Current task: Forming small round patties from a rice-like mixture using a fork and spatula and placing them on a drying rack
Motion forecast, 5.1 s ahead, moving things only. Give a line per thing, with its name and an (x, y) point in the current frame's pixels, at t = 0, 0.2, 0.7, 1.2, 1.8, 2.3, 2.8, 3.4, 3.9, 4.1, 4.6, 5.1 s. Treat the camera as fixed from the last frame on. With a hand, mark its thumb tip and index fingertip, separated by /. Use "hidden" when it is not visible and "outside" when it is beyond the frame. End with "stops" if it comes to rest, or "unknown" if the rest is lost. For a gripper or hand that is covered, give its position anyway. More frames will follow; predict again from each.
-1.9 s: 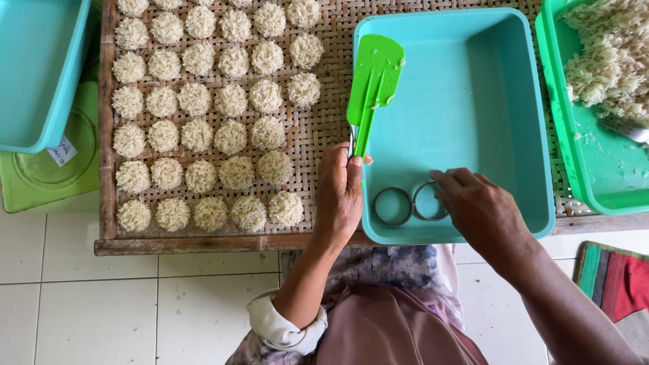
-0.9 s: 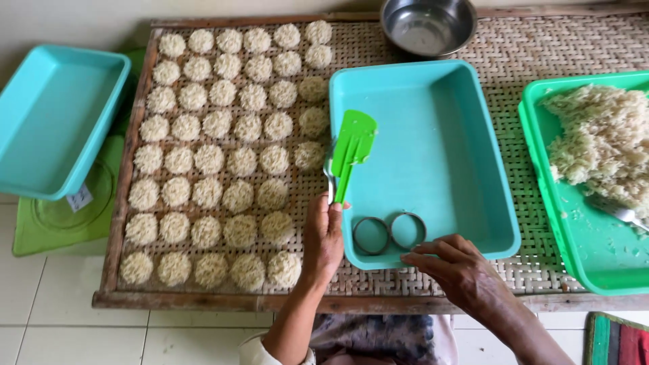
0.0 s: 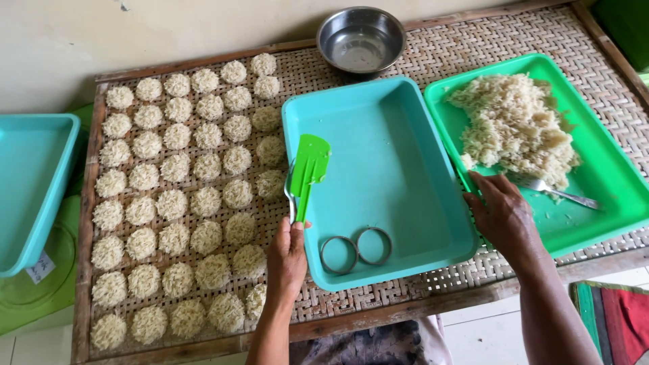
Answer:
green tray of rice mixture: (535, 154) (523, 150) stops
small clump of sticky rice: hidden hidden (554, 149) (537, 161) (553, 171) (376, 232) (339, 247) stops
left hand: (298, 224)/(308, 223) (298, 225)/(310, 228) (299, 226)/(296, 205) (302, 229)/(299, 208) (296, 230)/(290, 209) (295, 235)/(291, 216) (296, 231)/(302, 217) (301, 231)/(297, 211) stops
right hand: (471, 199)/(471, 175) (535, 152)/(538, 151) (541, 152)/(559, 137) (529, 168)/(522, 141) (548, 175)/(549, 170) (383, 249)/(357, 230) (347, 244)/(340, 240) (492, 208)/(467, 169) (488, 165)/(459, 153) (507, 163)/(496, 161) (483, 161)/(484, 129) (493, 144)/(497, 130)

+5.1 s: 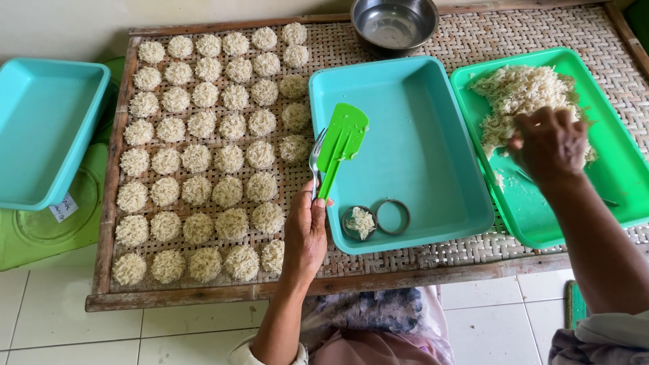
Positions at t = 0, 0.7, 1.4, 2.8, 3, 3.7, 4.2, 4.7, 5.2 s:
larger clump of sticky rice: hidden hidden (584, 129) (391, 212) stops
left hand: (321, 201)/(320, 181) (319, 201)/(317, 181) (317, 201)/(316, 180) (322, 201)/(321, 183) (318, 203)/(315, 183) (321, 203)/(319, 183) (322, 204)/(321, 183) (322, 202)/(329, 201) (318, 202)/(328, 204)
right hand: (516, 135)/(523, 122) (528, 144)/(523, 133) (582, 135)/(583, 120) (399, 206)/(396, 207) (449, 159)/(447, 160) (506, 191)/(496, 159) (545, 175)/(543, 168) (399, 207)/(384, 197) (387, 211)/(370, 205)

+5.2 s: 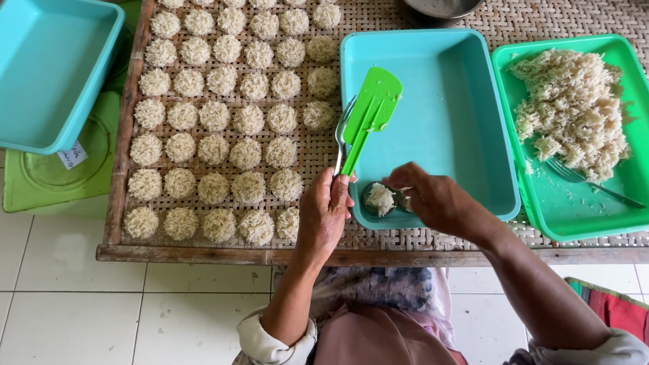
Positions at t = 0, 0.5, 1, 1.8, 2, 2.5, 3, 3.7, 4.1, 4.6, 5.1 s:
green plastic spatula: (370, 112) (376, 116) (515, 136) (555, 186) stops
shiny metal fork: (339, 142) (344, 146) (454, 175) (388, 170) (397, 189) (429, 193) (418, 194) (398, 193) (405, 198) (385, 201) (399, 199)
darker metal fork: (593, 185) (593, 185) (593, 185) (593, 185) (595, 202) (604, 202) (624, 182) (582, 164) (590, 156) (574, 157) (558, 157)
left hand: (344, 176)/(353, 180) (350, 179)/(359, 184) (452, 195)/(451, 193) (360, 195)/(362, 189) (377, 203)/(377, 191) (409, 203)/(414, 191) (396, 203)/(401, 196) (379, 205)/(380, 199) (388, 208)/(391, 201) (371, 212)/(371, 204) (382, 209)/(385, 201)
right hand: (412, 194)/(395, 185) (390, 189)/(387, 187) (490, 151)/(477, 164) (597, 208)/(603, 204) (593, 212)/(597, 197) (586, 214)/(589, 202) (618, 214)/(616, 203) (529, 216)/(519, 205) (539, 218)/(556, 201) (536, 196)/(539, 191) (518, 207)/(514, 202)

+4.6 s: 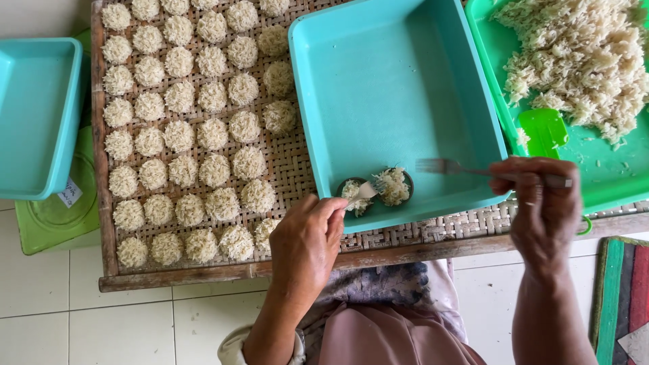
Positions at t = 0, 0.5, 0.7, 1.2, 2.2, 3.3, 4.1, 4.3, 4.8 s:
shiny metal fork: (353, 199) (365, 196) (367, 197) (367, 194) (347, 200) (373, 205) (367, 203) stops
darker metal fork: (482, 172) (447, 182) (448, 184) (458, 187) (444, 198) (419, 205) (428, 201) (418, 197) (424, 203)
left hand: (339, 213)/(338, 205) (349, 209)/(350, 200) (351, 210)/(352, 200) (352, 207)/(353, 198) (333, 214)/(331, 203) (358, 212)/(356, 206) (349, 214)/(350, 208) (350, 214)/(351, 208) (351, 211)/(353, 202)
right hand: (524, 170)/(528, 164) (494, 192)/(494, 183) (482, 191)/(483, 187) (494, 200)/(499, 196) (492, 204)/(492, 198) (463, 209)/(466, 204) (499, 200)/(501, 195) (480, 191)/(481, 187) (497, 201)/(497, 195)

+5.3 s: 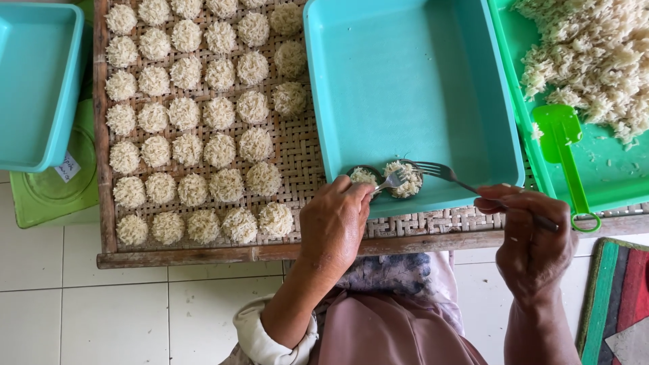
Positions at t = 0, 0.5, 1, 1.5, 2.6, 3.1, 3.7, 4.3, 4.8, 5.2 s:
shiny metal fork: (378, 189) (358, 196) (368, 192) (369, 190) (351, 187) (366, 200) (370, 199) (377, 198) (349, 188) (337, 190)
darker metal fork: (474, 190) (447, 183) (446, 184) (463, 195) (455, 187) (441, 179) (450, 189) (464, 192) (452, 203) (450, 178)
left hand: (365, 196)/(366, 186) (347, 204)/(346, 198) (354, 201)/(355, 194) (353, 200)/(356, 190) (335, 198)/(336, 190) (349, 209)/(351, 202) (350, 209)/(353, 200) (358, 208)/(361, 200) (335, 200)/(334, 191) (320, 204)/(320, 195)
right hand: (514, 202)/(514, 203) (476, 188)/(478, 186) (475, 191)/(479, 187) (504, 195)/(501, 191) (485, 188)/(484, 182) (460, 176)/(463, 170) (483, 184)/(483, 181) (500, 202)/(497, 189) (491, 217)/(484, 205) (473, 176)/(476, 170)

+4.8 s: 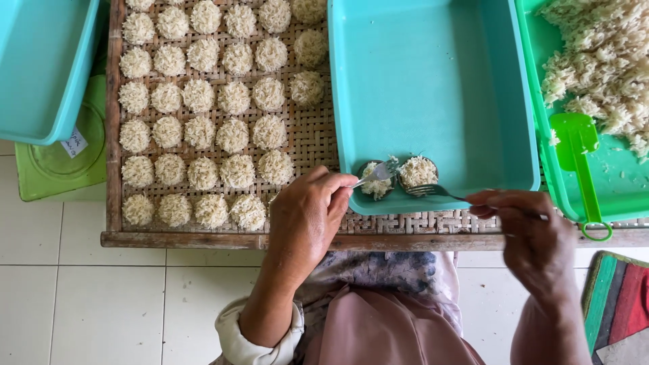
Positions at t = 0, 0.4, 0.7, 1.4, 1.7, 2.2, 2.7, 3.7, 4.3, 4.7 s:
shiny metal fork: (363, 180) (350, 182) (349, 183) (384, 189) (345, 182) (357, 188) (360, 188) (345, 184) stops
darker metal fork: (467, 201) (467, 176) (463, 179) (490, 183) (476, 185) (432, 181) (428, 178) (425, 176) (423, 181) (429, 182)
left hand: (348, 192)/(348, 183) (333, 195)/(332, 186) (330, 195)/(331, 187) (365, 198)/(369, 192) (327, 196)/(329, 185) (340, 199)/(341, 192) (344, 199)/(344, 193) (327, 196)/(329, 190) (330, 196)/(331, 196) (328, 200)/(330, 197)
right hand: (505, 217)/(501, 204) (492, 174)/(496, 168) (494, 176)/(494, 171) (536, 186)/(534, 177) (521, 196)/(523, 184) (459, 178)/(459, 175) (455, 182)/(456, 177) (455, 177)/(457, 174) (453, 189)/(449, 184) (459, 187)/(458, 183)

